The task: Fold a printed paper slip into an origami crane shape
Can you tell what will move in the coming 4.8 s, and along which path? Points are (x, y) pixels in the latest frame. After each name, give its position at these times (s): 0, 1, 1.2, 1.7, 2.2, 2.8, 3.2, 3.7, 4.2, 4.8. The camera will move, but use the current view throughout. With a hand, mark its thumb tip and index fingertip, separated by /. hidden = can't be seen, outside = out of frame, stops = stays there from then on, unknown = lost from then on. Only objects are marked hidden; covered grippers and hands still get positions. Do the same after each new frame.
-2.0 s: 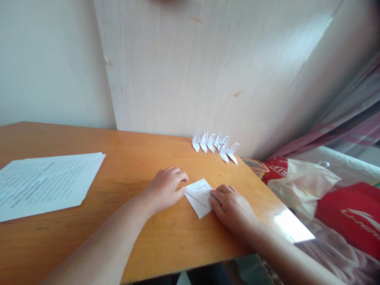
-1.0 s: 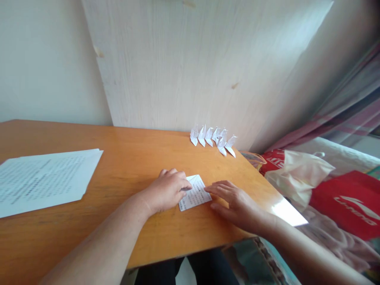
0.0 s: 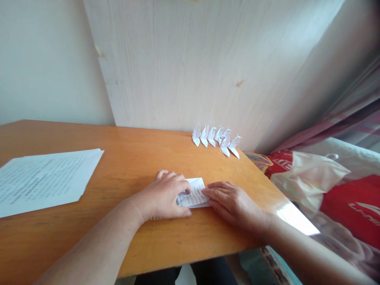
left hand: (189, 215)/(190, 196) (178, 200)/(182, 196) (178, 201)/(182, 196) (173, 195)/(183, 198) (174, 193)/(183, 196) (189, 200)/(186, 206) (187, 195)/(188, 196) (188, 189)/(189, 194) (187, 193)/(186, 194) (187, 191)/(186, 194)
right hand: (213, 203)/(202, 194) (206, 203)/(200, 203) (204, 203)/(200, 200) (202, 204)/(199, 205) (197, 199)/(193, 202) (210, 182)/(202, 181) (211, 187)/(202, 185) (212, 190)/(206, 192) (213, 188)/(207, 190) (213, 186)/(208, 190)

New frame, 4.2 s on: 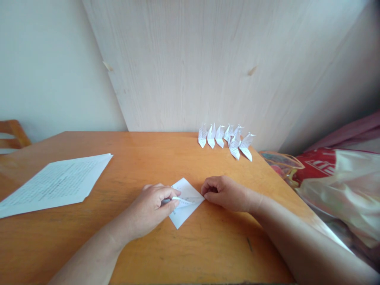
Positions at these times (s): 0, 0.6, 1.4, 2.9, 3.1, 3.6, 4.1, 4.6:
left hand: (179, 201)/(180, 201) (178, 199)/(179, 202) (177, 195)/(177, 197) (171, 197)/(178, 193) (171, 192)/(178, 193) (169, 189)/(173, 191) (170, 189)/(174, 191) (170, 193)/(176, 196)
right hand: (211, 196)/(205, 198) (211, 195)/(205, 199) (212, 194)/(205, 197) (208, 188)/(205, 193) (209, 187)/(204, 191) (207, 186)/(203, 189) (207, 186)/(201, 190) (209, 184)/(203, 186)

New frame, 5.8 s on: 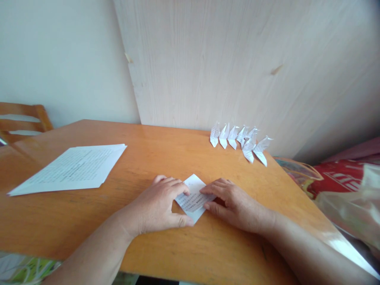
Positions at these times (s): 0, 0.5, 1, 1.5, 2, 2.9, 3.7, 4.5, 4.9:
left hand: (193, 224)/(191, 198) (188, 203)/(180, 208) (191, 198)/(186, 204) (188, 195)/(182, 205) (186, 197)/(180, 203) (184, 199)/(181, 204) (184, 201)/(189, 202) (184, 198)/(189, 189) (182, 201)/(189, 189)
right hand: (208, 207)/(201, 197) (216, 200)/(213, 201) (218, 197)/(215, 200) (217, 195)/(216, 199) (218, 197)/(219, 200) stops

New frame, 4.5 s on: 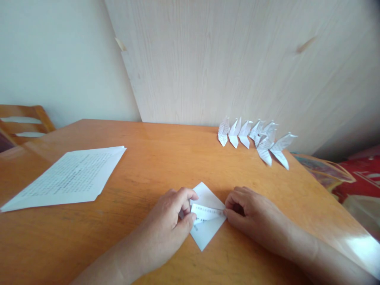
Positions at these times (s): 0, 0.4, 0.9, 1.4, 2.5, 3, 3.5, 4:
left hand: (191, 215)/(197, 203) (189, 218)/(197, 202) (189, 218)/(198, 201) (188, 218)/(203, 207) (190, 222)/(214, 219) stops
right hand: (232, 211)/(233, 216) (232, 210)/(233, 216) (232, 211)/(233, 215) (232, 211)/(233, 216) (236, 202)/(235, 210) (232, 208)/(232, 210) (238, 205)/(233, 210) (217, 276)/(213, 212)

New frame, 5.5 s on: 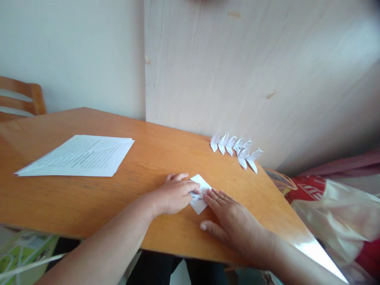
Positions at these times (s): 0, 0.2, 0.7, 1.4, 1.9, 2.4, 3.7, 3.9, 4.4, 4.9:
left hand: (190, 194)/(200, 194) (191, 193)/(201, 193) (190, 192)/(198, 195) (192, 192)/(195, 193) (190, 190)/(194, 193) (187, 190)/(195, 193) (193, 194)/(195, 194) (192, 194)/(195, 194) (192, 195)/(194, 195) (188, 193)/(198, 187)
right hand: (203, 226)/(203, 195) (200, 218)/(198, 197) (198, 223)/(197, 197) (188, 238)/(195, 200) (185, 240)/(195, 199) (200, 206)/(196, 207) (198, 214)/(190, 202) (199, 215)/(190, 205) (200, 215)/(191, 205) (196, 218)/(190, 204)

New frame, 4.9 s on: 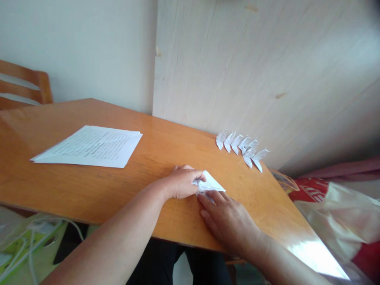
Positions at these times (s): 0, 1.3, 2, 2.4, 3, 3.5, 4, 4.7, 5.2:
right hand: (205, 211)/(199, 199) (210, 195)/(208, 194) (209, 196)/(212, 192) (218, 194)/(220, 189) (224, 193)/(226, 191) (227, 194)/(228, 192) (230, 192)/(230, 188) (201, 204)/(201, 185) (198, 212)/(201, 183)

